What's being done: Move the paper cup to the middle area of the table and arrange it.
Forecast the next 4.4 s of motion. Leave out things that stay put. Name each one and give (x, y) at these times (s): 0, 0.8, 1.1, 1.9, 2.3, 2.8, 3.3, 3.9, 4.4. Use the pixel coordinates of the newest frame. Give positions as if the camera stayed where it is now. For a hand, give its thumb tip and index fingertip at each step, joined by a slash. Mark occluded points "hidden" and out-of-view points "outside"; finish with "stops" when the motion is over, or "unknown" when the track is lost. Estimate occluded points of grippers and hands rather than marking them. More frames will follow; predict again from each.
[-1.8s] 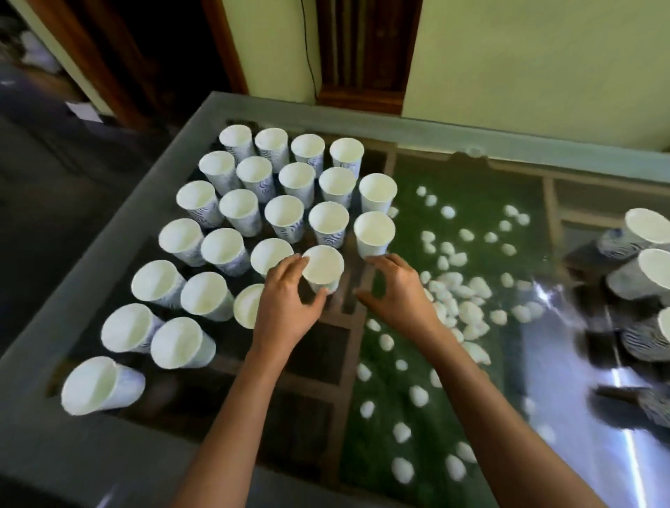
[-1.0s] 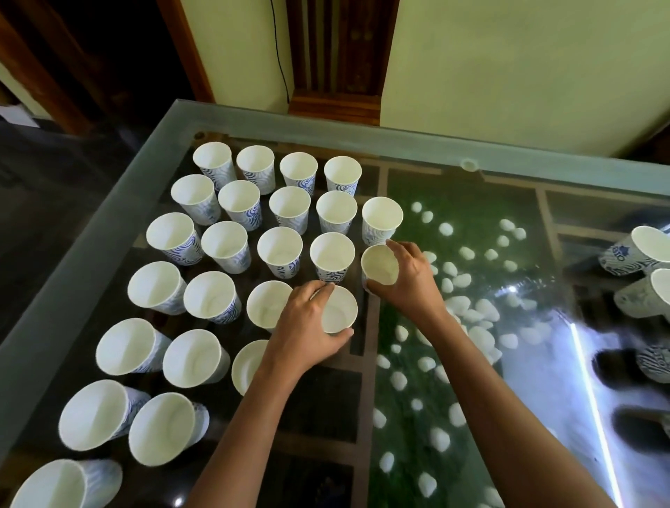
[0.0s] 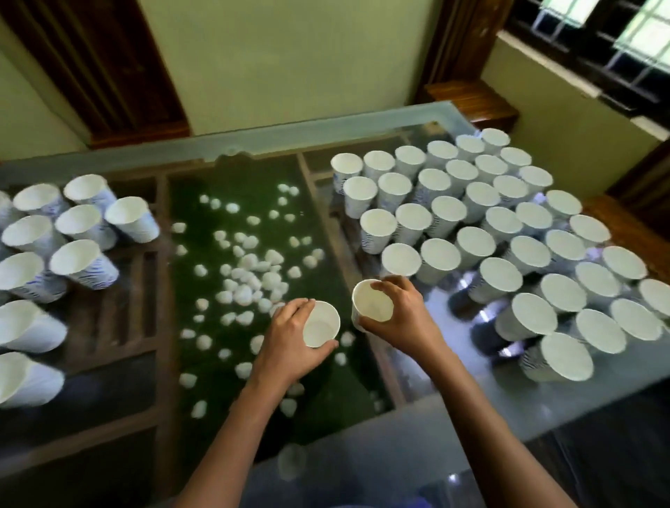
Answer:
white paper cup with blue pattern: (319, 324) (419, 305) stops
white paper cup with blue pattern: (372, 303) (457, 297) stops
white paper cup with blue pattern: (23, 381) (23, 381) (23, 381) (23, 381) (23, 381) (29, 374) (41, 372) (207, 353) (388, 361)
white paper cup with blue pattern: (28, 327) (28, 327) (28, 327) (28, 327) (28, 327) (30, 322) (59, 315) (262, 315) (439, 347)
left hand: (337, 338)/(312, 297) (439, 321)/(416, 281) (436, 324)/(410, 281) (141, 384)/(122, 364) (11, 396)/outside (23, 371)/outside (43, 369)/outside (227, 362)/(197, 327) (411, 384)/(389, 341)
right hand: (358, 322)/(372, 287) (450, 310)/(460, 281) (449, 312)/(460, 279) (187, 364)/(183, 332) (37, 378)/(34, 344) outside (25, 339)/(32, 297) (247, 342)/(258, 299) (428, 367)/(438, 328)

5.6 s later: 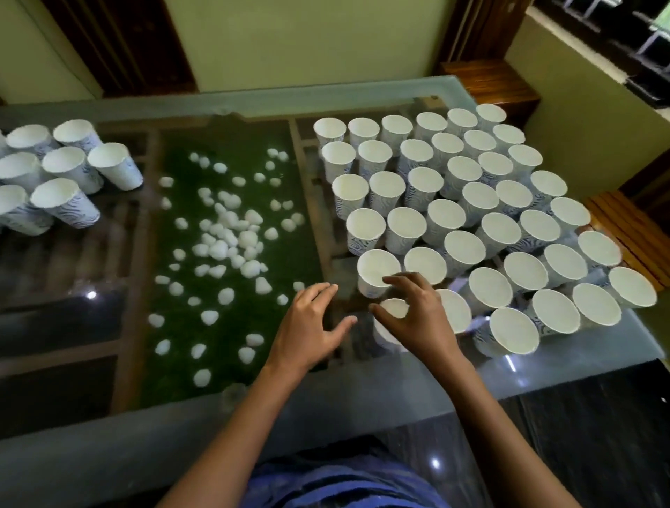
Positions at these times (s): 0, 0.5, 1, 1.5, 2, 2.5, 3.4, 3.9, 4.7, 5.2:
white paper cup with blue pattern: (390, 323) (390, 323) (390, 323) (390, 323) (390, 323) (390, 323) (390, 323) (390, 323) (397, 311) (398, 306)
white paper cup with blue pattern: (451, 311) (451, 311) (451, 311) (451, 311) (451, 311) (451, 311) (451, 311) (451, 311) (434, 304) (438, 305)
white paper cup with blue pattern: (16, 207) (16, 207) (16, 207) (22, 204) (70, 253) (249, 327) (409, 365) stops
white paper cup with blue pattern: (65, 202) (65, 202) (65, 202) (62, 198) (128, 237) (301, 333) (459, 357) (457, 366) stops
left hand: (353, 316)/(334, 284) (117, 281)/(100, 263) (7, 210)/outside (28, 208)/(2, 186) (76, 262)/(53, 235) (264, 357)/(252, 310) (431, 393)/(411, 341) (414, 347)/(389, 312) (406, 321)/(390, 288) (417, 319)/(391, 290)
right hand: (370, 308)/(383, 279) (141, 283)/(150, 255) (32, 216)/(42, 178) (36, 212)/(49, 173) (95, 254)/(116, 211) (279, 354)/(306, 308) (441, 375)/(465, 335) (437, 336)/(456, 301) (421, 319)/(439, 280) (425, 321)/(443, 282)

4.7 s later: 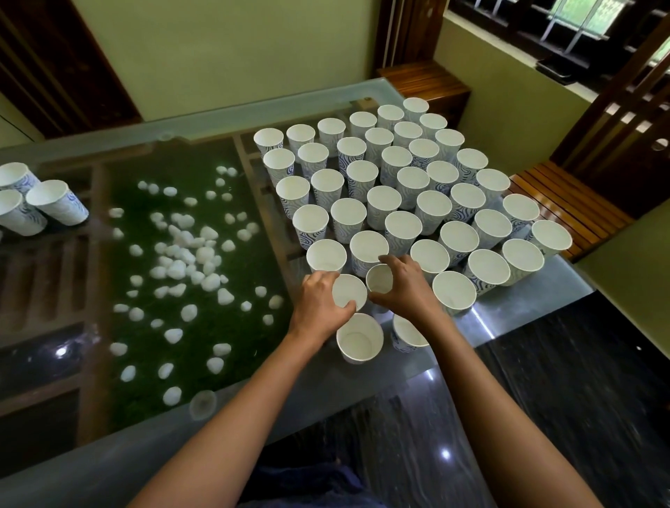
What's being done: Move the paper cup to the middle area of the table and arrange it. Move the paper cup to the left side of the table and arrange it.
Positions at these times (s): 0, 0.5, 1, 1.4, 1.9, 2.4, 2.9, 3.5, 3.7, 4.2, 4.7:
white paper cup with blue pattern: (359, 338) (359, 338) (359, 338) (365, 336) (361, 337) (371, 331) stops
white paper cup with blue pattern: (408, 331) (408, 331) (410, 325) (412, 323) (402, 332) (346, 355) hidden hidden hidden hidden hidden
white paper cup with blue pattern: outside outside outside outside outside outside outside outside outside outside (114, 252)
white paper cup with blue pattern: outside outside outside outside outside outside outside outside outside outside (164, 233)
left hand: (354, 298)/(336, 271) (364, 295)/(339, 273) (374, 333)/(343, 300) (382, 356)/(358, 314) (369, 355)/(343, 316) (60, 422)/(41, 401) outside outside outside outside (117, 260)/(89, 233)
right hand: (370, 295)/(381, 257) (373, 296)/(385, 258) (394, 326)/(410, 289) (404, 344)/(416, 299) (380, 343)/(391, 303) (123, 407)/(129, 369) outside outside outside outside (140, 251)/(172, 217)

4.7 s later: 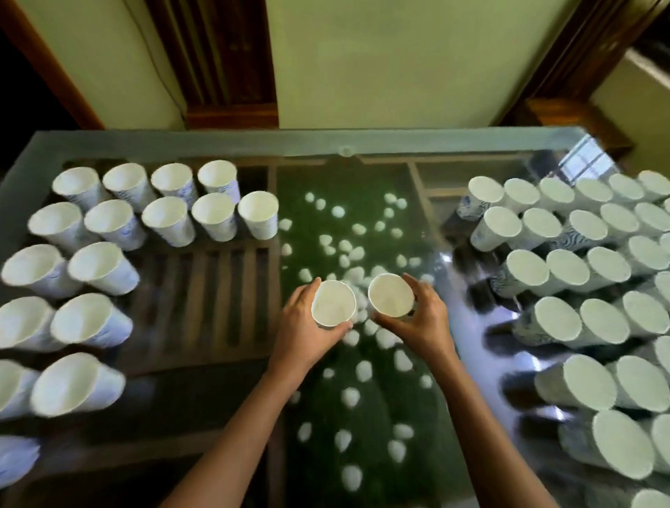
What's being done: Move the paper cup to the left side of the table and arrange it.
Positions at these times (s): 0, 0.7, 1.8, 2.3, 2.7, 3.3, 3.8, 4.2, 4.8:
white paper cup with blue pattern: (333, 304) (408, 193) (404, 198) stops
white paper cup with blue pattern: (390, 296) (443, 195) stops
white paper cup with blue pattern: (216, 216) (216, 216) (216, 216) (221, 213) (222, 214) (255, 210) (396, 227) (413, 231) (413, 234)
white paper cup with blue pattern: (260, 214) (260, 214) (260, 214) (259, 211) (261, 215) (337, 229) (435, 229) (456, 230) (457, 231)
left hand: (353, 325)/(319, 281) (421, 205)/(393, 174) (314, 201)/(300, 182) (232, 217)/(210, 184) (225, 218)/(210, 188) (267, 229)/(259, 222) (401, 236)/(395, 229) (420, 240)/(414, 233) (391, 251)/(385, 236)
right hand: (372, 317)/(402, 279) (429, 202)/(454, 181) (336, 216)/(346, 189) (244, 228)/(265, 182) (244, 229)/(266, 191) (324, 238)/(347, 202) (422, 235)/(447, 211) (443, 233)/(467, 215) (426, 238)/(443, 217)

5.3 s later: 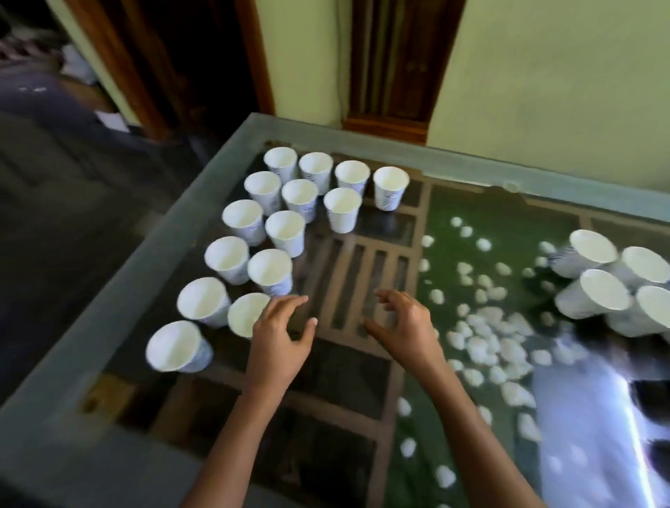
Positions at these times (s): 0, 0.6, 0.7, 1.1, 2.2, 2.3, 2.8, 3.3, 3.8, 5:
white paper cup with blue pattern: (249, 315) (273, 317) (270, 318) (263, 320) (518, 356) (555, 357) (606, 352) stops
white paper cup with blue pattern: (271, 271) (271, 271) (271, 271) (272, 270) (604, 361) (649, 372) outside stops
white paper cup with blue pattern: (178, 348) (178, 348) (178, 348) (178, 348) (178, 348) (178, 348) (178, 348) (178, 348) (178, 348) (137, 332)
left hand: (307, 321)/(301, 303) (271, 334)/(247, 288) (267, 334)/(243, 289) (262, 332)/(237, 287) (554, 389)/(529, 328) (589, 392)/(562, 329) (646, 382)/(612, 323) (628, 383)/(592, 326) (354, 393)/(343, 365) (152, 340)/(107, 319)
right hand: (356, 324)/(367, 297) (275, 293)/(296, 267) (274, 292)/(300, 264) (249, 285)/(282, 249) (585, 371)/(638, 354) (622, 378)/outside (652, 379)/outside (666, 402)/outside (409, 382)/(428, 356) (172, 317)/(209, 277)

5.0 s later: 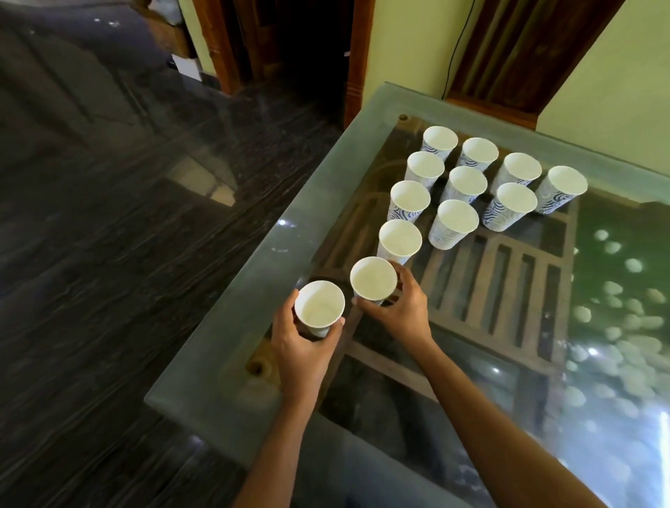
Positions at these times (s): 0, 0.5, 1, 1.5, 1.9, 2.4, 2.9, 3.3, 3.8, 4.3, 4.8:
white paper cup with blue pattern: (319, 307) (356, 309) (544, 361) outside outside outside stops
white paper cup with blue pattern: (373, 281) (417, 298) (643, 377) outside outside outside stops
white paper cup with blue pattern: (399, 241) (399, 241) (399, 241) (399, 241) (399, 241) (399, 241) (399, 241) (399, 241) (395, 240) (429, 264) (632, 417)
white paper cup with blue pattern: (453, 223) (453, 223) (453, 223) (453, 223) (453, 223) (453, 223) (453, 223) (453, 223) (451, 224) (492, 259) outside
left hand: (344, 320)/(300, 290) (380, 327)/(337, 292) (584, 398)/(545, 343) outside outside outside (669, 424)/(662, 387) (437, 281)/(417, 260) (416, 253)/(380, 229) (455, 281)/(416, 251) outside/(630, 405)
right hand: (352, 297)/(385, 260) (398, 315)/(433, 285) (628, 399)/outside outside outside outside outside (502, 300)/(523, 276) (435, 232)/(477, 209) (476, 264)/(517, 240) outside

